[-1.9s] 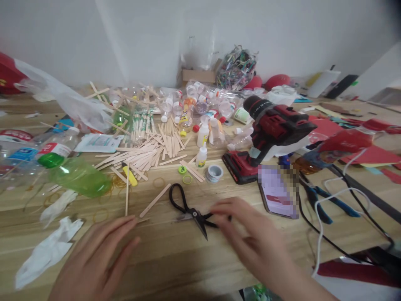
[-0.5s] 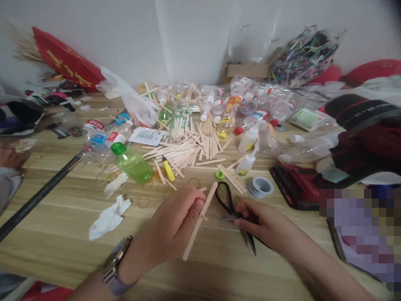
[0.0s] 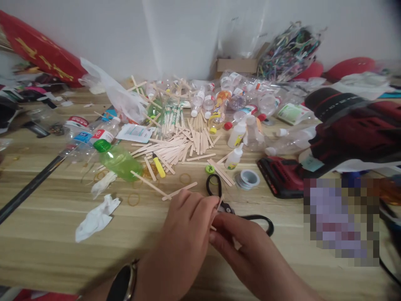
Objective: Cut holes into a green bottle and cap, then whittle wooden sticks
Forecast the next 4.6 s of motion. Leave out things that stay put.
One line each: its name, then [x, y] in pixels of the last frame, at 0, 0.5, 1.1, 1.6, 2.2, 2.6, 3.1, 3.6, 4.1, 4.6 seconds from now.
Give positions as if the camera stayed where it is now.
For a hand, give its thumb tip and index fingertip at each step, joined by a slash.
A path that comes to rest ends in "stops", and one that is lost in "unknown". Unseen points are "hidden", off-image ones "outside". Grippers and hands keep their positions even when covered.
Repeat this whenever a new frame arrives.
black scissors: [226, 207] [226, 207] [226, 207] [226, 207] [223, 210] [227, 216] [233, 213] [223, 224] [218, 227] [215, 227]
wooden skewer with flat crosspiece: [215, 214] [209, 240] [205, 269] [188, 300] [154, 199] [145, 200] stops
flat wooden craft stick: [180, 191] [180, 191] [180, 191] [180, 191] [180, 191] [183, 195] [209, 243] [209, 243] [206, 240] [205, 240]
left hand: [209, 209]/[220, 203] [191, 249]/[208, 256] [202, 271]/[211, 299] [176, 277]/[186, 293] [143, 198]/[154, 195] [178, 195]/[179, 203] [197, 223]/[201, 229] [189, 239]/[199, 230] [190, 245]/[202, 231] [192, 252]/[202, 235]
right hand: [211, 231]/[212, 243] [215, 251]/[212, 264] [217, 276]/[210, 282] [219, 263]/[210, 250] [225, 212]/[227, 210] [226, 219]/[231, 221] [231, 218]/[235, 226] [228, 230]/[230, 229] [231, 231]/[228, 230] [237, 232]/[227, 231]

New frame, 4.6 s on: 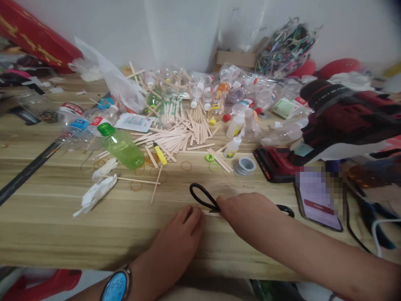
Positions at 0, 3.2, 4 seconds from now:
flat wooden craft stick: [211, 213] [201, 213] [208, 212]
left hand: [195, 229]/[204, 215] [185, 241]/[195, 227] [199, 241]/[204, 228]
right hand: [236, 210]/[226, 211] [216, 218]/[226, 221] [227, 210]/[235, 218]

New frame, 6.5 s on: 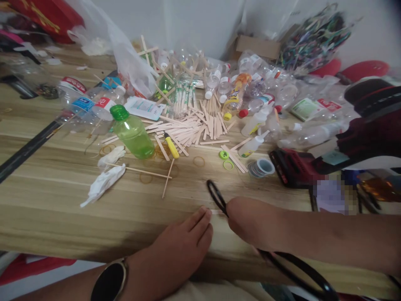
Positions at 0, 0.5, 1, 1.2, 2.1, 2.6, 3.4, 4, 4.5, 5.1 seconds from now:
black scissors: hidden [220, 214] [219, 213] [222, 213] [230, 223] [235, 230] [239, 233] [240, 218] [224, 219] [227, 221]
flat wooden craft stick: [217, 212] [214, 214] [214, 214] [223, 209] [221, 215] [219, 213] [228, 209] [218, 207] [218, 202] [219, 202]
left hand: [205, 242]/[212, 227] [200, 242]/[210, 227] [199, 242]/[211, 227] [196, 232]/[212, 224] [215, 214]/[216, 229] [205, 228]/[210, 235] [215, 228]/[218, 231] [212, 220]/[213, 221] [208, 220]/[210, 228] [206, 222]/[209, 226]

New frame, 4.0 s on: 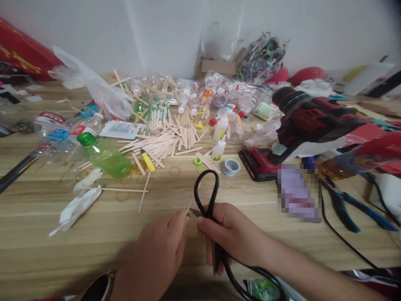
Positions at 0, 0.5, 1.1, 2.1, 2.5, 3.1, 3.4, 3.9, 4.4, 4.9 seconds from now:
black scissors: [209, 217] [197, 222] [199, 223] [201, 228] [200, 229] [207, 222] [208, 227] [208, 226] [206, 226] [204, 226]
left hand: [180, 223]/[185, 225] [179, 225]/[185, 234] [176, 227]/[183, 231] [172, 234]/[183, 235] [169, 234]/[181, 231] [166, 237]/[183, 227] [181, 215]/[175, 245] [178, 214]/[187, 223] [180, 220]/[188, 232] [179, 218]/[185, 231]
right hand: [198, 222]/[196, 235] [202, 228]/[200, 233] [200, 224]/[200, 231] [200, 227]/[199, 236] [198, 228]/[199, 234] [190, 227]/[200, 255] [197, 227]/[203, 242] [199, 226]/[204, 243] [196, 225]/[199, 241] [204, 221]/[203, 232]

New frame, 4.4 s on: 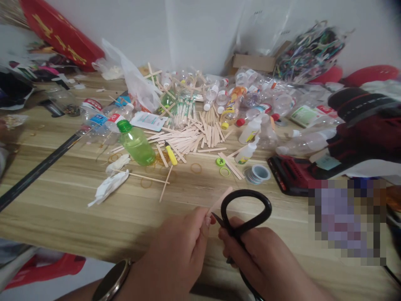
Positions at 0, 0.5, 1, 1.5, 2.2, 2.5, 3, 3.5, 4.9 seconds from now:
black scissors: [231, 232] [230, 231] [233, 232] [230, 225] [219, 225] [228, 220] [222, 220] [227, 224] [232, 220]
flat wooden craft stick: [214, 207] [214, 210] [212, 214] [209, 210] [211, 206] [210, 206] [210, 205] [183, 179] [198, 197]
left hand: [205, 219]/[210, 233] [204, 217]/[207, 231] [192, 232]/[207, 225] [187, 229]/[198, 225] [189, 226]/[199, 222] [190, 221]/[200, 216] [190, 221]/[200, 218] [172, 193]/[178, 184] [202, 200]/[208, 218]
right hand: [221, 228]/[223, 244] [232, 226]/[227, 237] [224, 231]/[226, 260] [214, 222]/[220, 255] [229, 224]/[220, 230] [211, 219]/[211, 239] [220, 218]/[215, 230] [214, 221]/[215, 236] [217, 216]/[211, 235]

